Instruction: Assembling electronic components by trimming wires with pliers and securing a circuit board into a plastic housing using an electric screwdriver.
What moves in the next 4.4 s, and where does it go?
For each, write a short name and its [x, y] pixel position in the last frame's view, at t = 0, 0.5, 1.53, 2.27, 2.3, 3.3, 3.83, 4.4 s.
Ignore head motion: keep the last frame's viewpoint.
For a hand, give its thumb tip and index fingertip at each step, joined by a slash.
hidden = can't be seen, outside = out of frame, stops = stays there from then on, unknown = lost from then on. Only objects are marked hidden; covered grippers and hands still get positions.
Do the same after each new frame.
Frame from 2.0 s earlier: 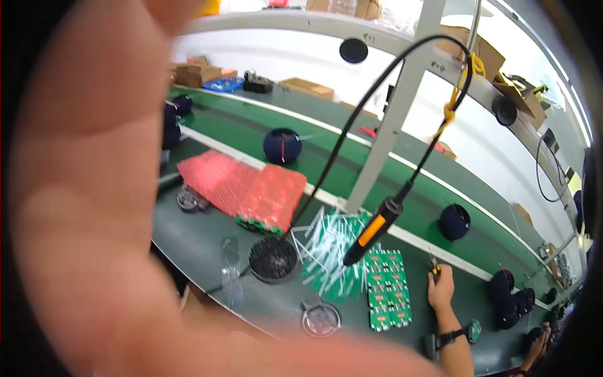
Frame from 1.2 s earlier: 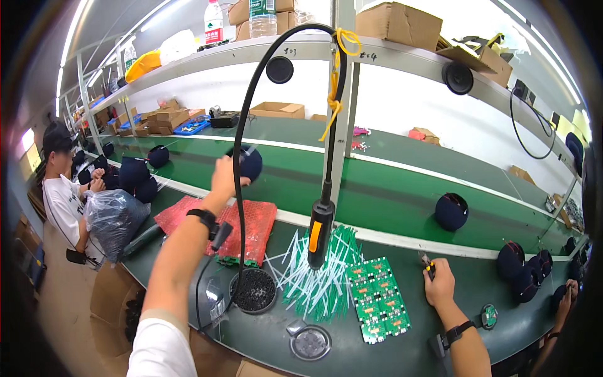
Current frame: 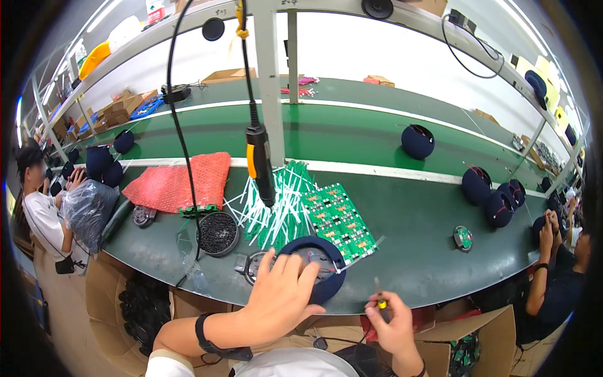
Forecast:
yellow and black cutting pliers: [382, 303] [359, 294] [328, 299] [379, 143] [379, 140] [397, 194] [391, 197] [391, 221]
round navy housing: [313, 269] [311, 265] [303, 266] [338, 146] [344, 141] [386, 155] stops
white cable tie tail: [362, 254] [378, 260] hidden hidden hidden hidden hidden hidden
left hand: [316, 309]/[319, 274] [331, 291]/[349, 267] [275, 241]/[271, 242] [267, 235]/[260, 225] [268, 240]/[262, 230] [265, 275]/[264, 271] [327, 259]/[322, 236] [334, 243]/[322, 221]
right hand: [367, 309]/[373, 296] [350, 303]/[358, 287] [332, 299]/[329, 288] [372, 161]/[381, 143] [373, 155]/[381, 138] [386, 208]/[396, 190] [390, 198]/[394, 202] [375, 231]/[381, 225]

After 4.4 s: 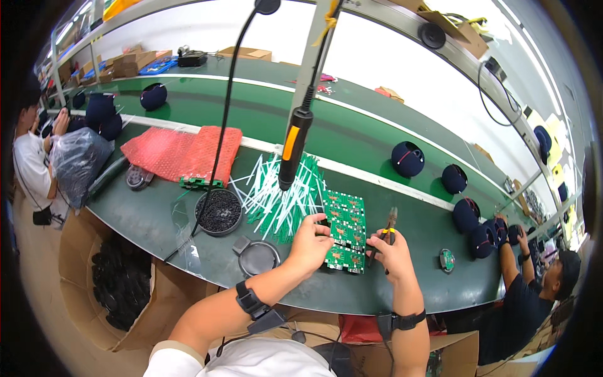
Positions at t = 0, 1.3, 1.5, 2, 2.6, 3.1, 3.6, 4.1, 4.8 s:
yellow and black cutting pliers: [389, 231] [355, 312] [351, 317] [354, 311] [355, 311] [374, 298] [361, 312] [364, 298] [366, 299]
green circuit board panel: [344, 232] [329, 244] [327, 253] [325, 260] [331, 263] [364, 225] [330, 240] [331, 252] [336, 258]
left hand: [332, 242]/[323, 218] [319, 270]/[309, 240] [315, 271]/[309, 244] [312, 281]/[305, 256] [313, 275]/[318, 260] [320, 263]/[312, 241] [325, 241]/[319, 223] [324, 253]/[318, 233] [316, 257]/[321, 249]
right hand: [372, 238]/[378, 233] [339, 319]/[341, 312] [335, 322]/[333, 319] [339, 317]/[337, 309] [338, 319]/[333, 309] [364, 305]/[359, 302] [348, 316]/[346, 311] [350, 304]/[351, 296] [350, 302]/[349, 295]

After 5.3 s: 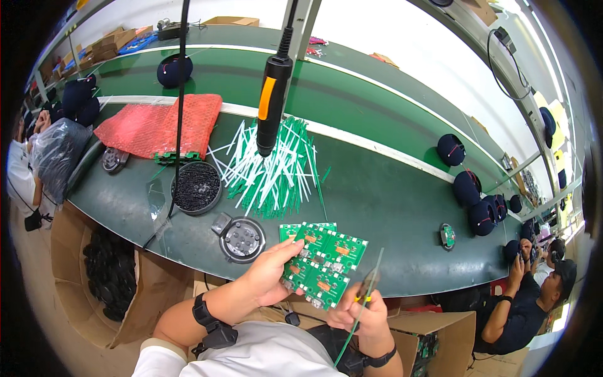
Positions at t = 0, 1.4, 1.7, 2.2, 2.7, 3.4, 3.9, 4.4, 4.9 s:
yellow and black cutting pliers: [365, 296] [353, 163] stops
green circuit board panel: [330, 251] [294, 199] [295, 197] [312, 220] [320, 219] [372, 209] [370, 258] [298, 260] [211, 249]
small green circuit board strip: hidden [316, 273] [316, 272] [321, 272] [324, 273] [326, 273] [135, 162] [140, 141] [140, 141]
small green circuit board strip: [303, 232] [303, 232] [303, 232] [303, 232] [316, 245] [350, 227] [348, 277] [267, 280] [197, 268]
left hand: [300, 238]/[316, 239] [306, 265]/[303, 249] [305, 269]/[305, 250] [305, 271]/[308, 247] [306, 285]/[316, 252] [309, 289]/[321, 252] [149, 180]/[127, 165] [208, 196]/[205, 172] [196, 243]/[191, 217]
right hand: [356, 309]/[346, 306] [350, 169]/[359, 157] [307, 207]/[316, 188] [327, 232]/[334, 219] [331, 235]/[335, 217] [370, 227]/[373, 210] [364, 280]/[367, 259] [294, 278]/[299, 258] [240, 277]/[238, 236]

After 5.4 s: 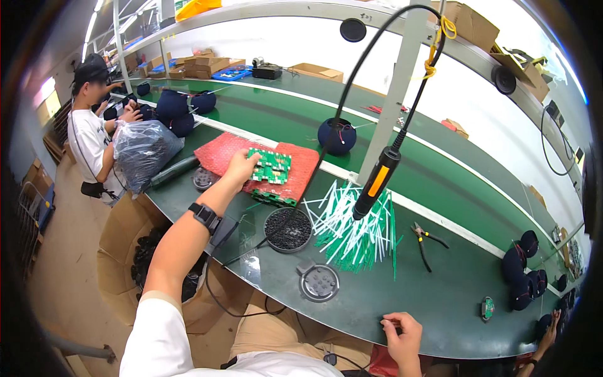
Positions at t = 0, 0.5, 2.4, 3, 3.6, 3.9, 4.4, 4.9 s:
yellow and black cutting pliers: [423, 237] [423, 237] [459, 330] [407, 345] [409, 338] [411, 337] [414, 341] [425, 326]
round navy housing: [336, 136] [347, 137] [399, 310] [384, 302] [381, 300] [380, 301] [383, 307] [410, 299]
white cable tie tail: [362, 125] hidden [418, 333] [428, 325] [429, 329] [432, 331] [415, 236] hidden
left hand: [257, 152]/[256, 154] [334, 152]/[340, 133] [388, 341]/[417, 307] [393, 331]/[412, 319] [404, 329]/[411, 320] [410, 323]/[412, 320] [397, 261]/[394, 258] [352, 251]/[352, 242]
right hand: [387, 320]/[388, 317] [382, 321]/[382, 319] [462, 352]/[452, 330] [395, 353]/[406, 333] [394, 343]/[406, 325] [396, 339]/[407, 324] [401, 339]/[411, 331] [404, 327]/[422, 318]

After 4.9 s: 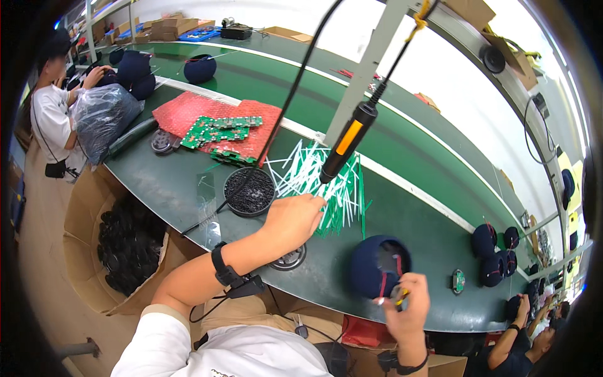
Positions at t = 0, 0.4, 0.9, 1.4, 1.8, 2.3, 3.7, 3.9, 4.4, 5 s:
yellow and black cutting pliers: [400, 298] [422, 168] [397, 166] [385, 174] [386, 175] [387, 174] [417, 300] [416, 300] [377, 323] [378, 317]
round navy housing: [381, 268] [412, 171] [430, 166] stops
round navy housing: [200, 68] [200, 68] [200, 68] [200, 68] [218, 72] [214, 70] [365, 287] stops
white cable tie tail: hidden [214, 51] [214, 51] [214, 51] [242, 58] [239, 46] [411, 305] [414, 306] [428, 310] [427, 325]
left hand: [318, 215]/[319, 205] [320, 208]/[322, 205] [329, 214]/[331, 209] [214, 98]/[216, 93] [212, 79]/[213, 67] [218, 83]/[214, 66] [376, 301]/[376, 294] [374, 301]/[379, 293] [364, 310]/[384, 296] [372, 308]/[383, 297]
right hand: [377, 298]/[396, 289] [410, 179]/[424, 169] [396, 174]/[405, 171] [385, 182]/[393, 182] [385, 183]/[393, 183] [384, 181]/[392, 182] [390, 292]/[396, 286] [392, 295]/[397, 286] [364, 326]/[375, 312] [364, 317]/[376, 305]

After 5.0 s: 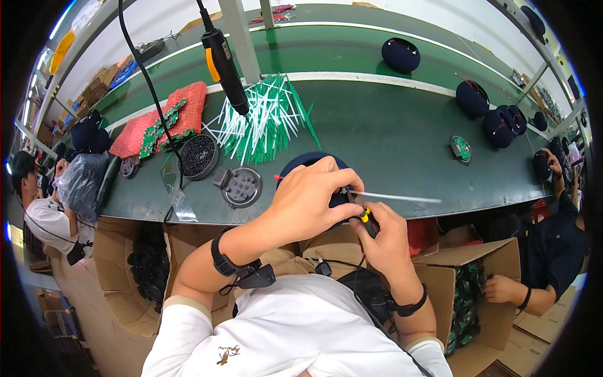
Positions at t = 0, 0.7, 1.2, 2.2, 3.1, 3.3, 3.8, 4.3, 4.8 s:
yellow and black cutting pliers: [365, 216] [341, 224] [367, 93] [349, 84] [348, 89] [334, 98] stops
round navy housing: [316, 185] [308, 191] [347, 97] [346, 56] stops
left hand: [349, 207]/[354, 189] [259, 138]/[254, 138] [283, 211]/[286, 200] [256, 357]/[240, 340] [266, 340]/[260, 331] [245, 329]/[246, 331] outside outside [246, 340]/[246, 336]
right hand: [354, 222]/[361, 203] [343, 231]/[342, 215] [362, 114]/[372, 91] [351, 92]/[361, 83] [354, 92]/[360, 81] [359, 81]/[364, 75] [296, 271]/[293, 267] [277, 266]/[273, 240] [202, 219]/[197, 92]

